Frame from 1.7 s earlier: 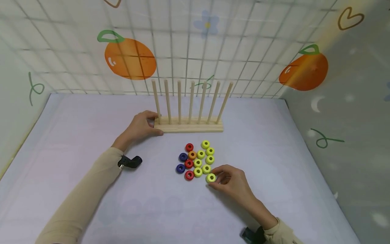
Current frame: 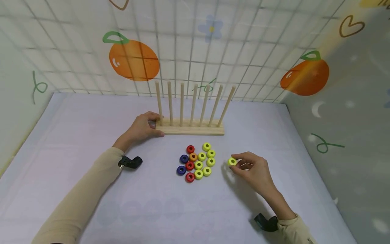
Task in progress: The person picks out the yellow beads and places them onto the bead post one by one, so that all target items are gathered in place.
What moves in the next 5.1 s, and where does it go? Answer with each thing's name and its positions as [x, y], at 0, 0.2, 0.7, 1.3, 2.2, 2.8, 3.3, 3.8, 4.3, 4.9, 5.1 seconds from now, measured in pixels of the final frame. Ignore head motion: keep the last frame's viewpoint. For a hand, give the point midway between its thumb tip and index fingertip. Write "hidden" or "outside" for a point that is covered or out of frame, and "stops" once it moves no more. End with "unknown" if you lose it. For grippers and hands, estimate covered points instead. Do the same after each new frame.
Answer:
yellow bead: [232, 162] [235, 154] [237, 133] [235, 110] [226, 86] [223, 86] [210, 126] stops
right hand: [230, 163] [233, 155] [235, 134] [232, 111] [223, 86] [220, 86] [226, 89] [234, 118] [226, 139] [212, 145] [210, 146]

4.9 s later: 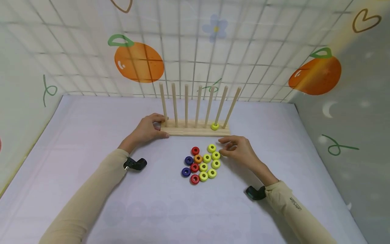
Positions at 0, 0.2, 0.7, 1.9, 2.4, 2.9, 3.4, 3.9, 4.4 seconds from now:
yellow bead: [211, 148] [211, 148] [211, 148] [217, 144] [227, 140] [232, 135] [233, 131] [235, 125] [236, 120]
right hand: [218, 147] [215, 147] [209, 148] [215, 144] [224, 140] [229, 136] [231, 132] [231, 125] [233, 121]

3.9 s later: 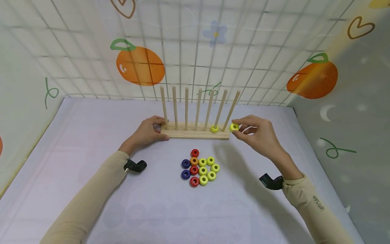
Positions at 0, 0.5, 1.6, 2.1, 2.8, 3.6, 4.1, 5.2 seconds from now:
yellow bead: [235, 127] [235, 122] [233, 97] [231, 91] [228, 88] [227, 89] [215, 126] [215, 126]
right hand: [231, 128] [232, 123] [229, 98] [227, 91] [226, 89] [228, 88] [230, 93] [236, 149]

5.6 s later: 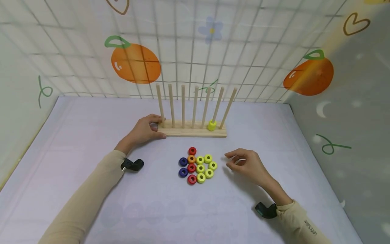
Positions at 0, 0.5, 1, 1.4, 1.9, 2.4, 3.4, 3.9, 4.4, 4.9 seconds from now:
yellow bead: [213, 165] [213, 165] [212, 166] [212, 166] [213, 166] [216, 164] [231, 152] [237, 139] [242, 128] [245, 116]
right hand: [225, 161] [218, 166] [213, 166] [211, 166] [212, 165] [215, 165] [227, 152] [233, 140] [239, 129] [243, 117]

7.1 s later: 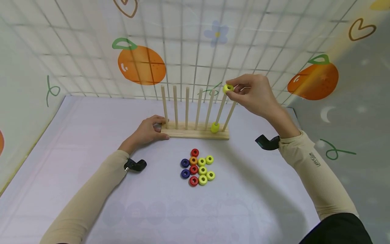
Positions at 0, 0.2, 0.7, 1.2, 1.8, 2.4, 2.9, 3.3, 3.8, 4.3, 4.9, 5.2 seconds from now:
yellow bead: [229, 89] [228, 89] [226, 94] [216, 123] stops
right hand: [225, 90] [225, 91] [223, 95] [225, 92] [233, 94] [241, 120] [232, 142] [222, 154] [216, 157] [208, 159] stops

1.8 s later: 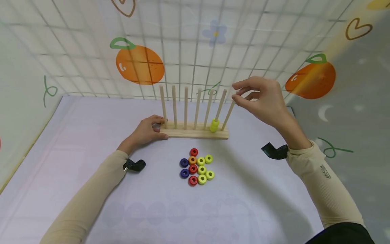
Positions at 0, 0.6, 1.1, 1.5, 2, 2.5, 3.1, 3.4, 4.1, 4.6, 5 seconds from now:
yellow bead: [208, 159] [208, 159] [208, 159] [208, 159] [208, 159] [208, 159] [209, 159] [210, 158] [222, 153] [238, 138] [241, 133]
right hand: [231, 93] [240, 120] [231, 141] [221, 153] [215, 157] [208, 158] [206, 159] [207, 159] [220, 152] [235, 138] [238, 132]

